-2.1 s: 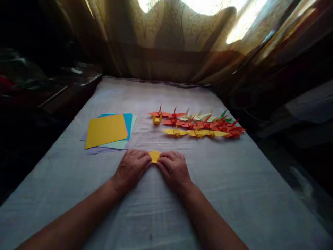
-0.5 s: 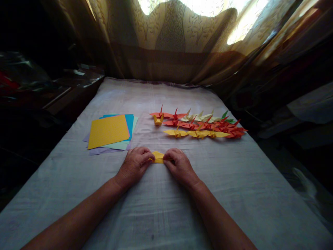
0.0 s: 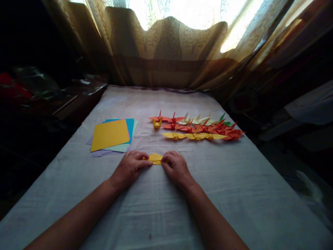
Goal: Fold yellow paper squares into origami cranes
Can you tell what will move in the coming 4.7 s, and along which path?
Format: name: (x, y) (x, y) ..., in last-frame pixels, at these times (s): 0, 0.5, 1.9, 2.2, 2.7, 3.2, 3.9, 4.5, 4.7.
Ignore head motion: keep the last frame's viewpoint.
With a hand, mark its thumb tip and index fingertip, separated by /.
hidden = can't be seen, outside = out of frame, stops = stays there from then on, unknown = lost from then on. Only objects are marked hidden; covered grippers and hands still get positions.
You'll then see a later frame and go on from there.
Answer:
left hand: (146, 164)/(153, 164) (140, 167)/(151, 165) (153, 165)/(158, 163) stops
right hand: (164, 162)/(161, 163) (158, 165)/(152, 162) (165, 167)/(159, 161) (162, 166)/(161, 164) (160, 166)/(159, 166) (163, 163)/(162, 165) (163, 162)/(162, 164) (166, 161)/(164, 163) (166, 162)/(159, 159)

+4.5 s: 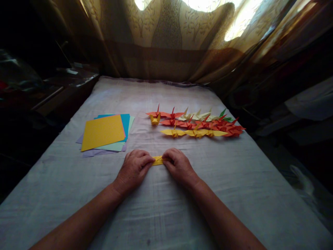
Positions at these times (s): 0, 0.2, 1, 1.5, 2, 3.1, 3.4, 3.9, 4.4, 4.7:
right hand: (164, 160)/(162, 161) (165, 161)/(157, 157) (158, 163)/(157, 162) (159, 158)/(159, 160) (158, 158)/(158, 158) (159, 157)/(159, 160) (160, 158)/(158, 154) (161, 156)/(160, 158) stops

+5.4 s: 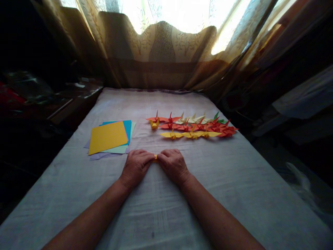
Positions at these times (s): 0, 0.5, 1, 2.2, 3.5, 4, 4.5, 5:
partly folded yellow origami paper: (156, 158) (156, 159) (157, 158) (157, 157) (155, 161) (152, 161) (149, 164) (150, 167)
left hand: (152, 161)/(156, 158) (153, 173)/(156, 159) (151, 173)/(155, 160) (150, 159)/(149, 156) (153, 166)/(155, 165) (149, 161)/(147, 152) (150, 161)/(143, 142) (149, 161)/(139, 140)
right hand: (158, 158)/(158, 160) (161, 166)/(157, 161) (159, 173)/(161, 156) (161, 169)/(163, 155) (156, 164)/(157, 160) (160, 160)/(158, 161) (155, 170)/(153, 160) (159, 166)/(155, 161)

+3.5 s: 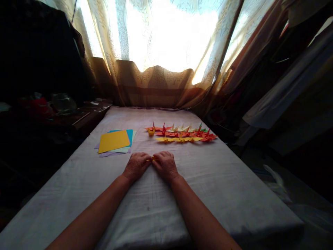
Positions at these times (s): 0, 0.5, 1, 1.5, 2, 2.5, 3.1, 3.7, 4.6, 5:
left hand: (150, 161)/(152, 162) (147, 157)/(145, 151) (148, 155)/(143, 144) (147, 156)/(140, 142) (147, 156)/(138, 141) (145, 155)/(145, 154) (149, 165)/(150, 165) (148, 168)/(152, 161) (148, 167)/(151, 161) (149, 165)/(151, 161)
right hand: (153, 161)/(153, 158) (156, 157)/(154, 159) (151, 164)/(150, 157) (155, 160)/(152, 158) (154, 164)/(148, 161) (157, 158)/(156, 154) (149, 151)/(147, 146) (148, 149)/(151, 144) (157, 157)/(152, 155) (153, 163)/(149, 160)

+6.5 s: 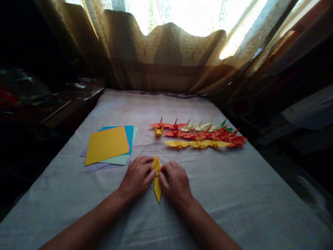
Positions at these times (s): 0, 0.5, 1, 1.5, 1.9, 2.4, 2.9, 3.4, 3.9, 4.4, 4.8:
left hand: (154, 171)/(153, 177) (156, 170)/(153, 176) (155, 170)/(153, 173) (155, 172)/(158, 165) (155, 173)/(158, 164) (156, 173)/(158, 163) (156, 174)/(158, 163) (154, 173)/(158, 162) (155, 172)/(155, 168) (155, 174)/(158, 170) (156, 173)/(159, 167)
right hand: (162, 173)/(161, 174) (160, 173)/(157, 170) (160, 174)/(156, 169) (160, 176)/(156, 172) (163, 186)/(159, 174) (162, 187)/(159, 175) (159, 185)/(159, 179) (163, 170)/(160, 170) (158, 170)/(156, 164) (159, 171)/(159, 171) (159, 170)/(157, 167)

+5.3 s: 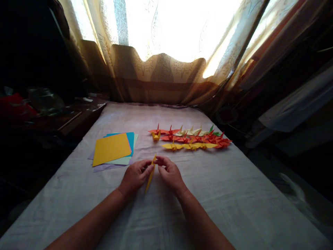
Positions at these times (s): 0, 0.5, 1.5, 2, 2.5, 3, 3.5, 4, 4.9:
partly folded yellow origami paper: (151, 174) (153, 175) (159, 174) (158, 166) stops
left hand: (152, 166)/(155, 165) (156, 165)/(152, 163) (157, 179)/(159, 175) (155, 171)/(155, 173) (156, 169)/(154, 173) (156, 169)/(155, 168) (156, 169)/(159, 164) (155, 171)/(158, 164) (154, 174)/(158, 164)
right hand: (160, 168)/(154, 158) (158, 165)/(159, 153) (162, 175)/(159, 172) (161, 169)/(161, 173) (162, 169)/(162, 173) (162, 169)/(162, 171) (161, 169)/(160, 169) (160, 170)/(160, 170) (161, 171)/(160, 171)

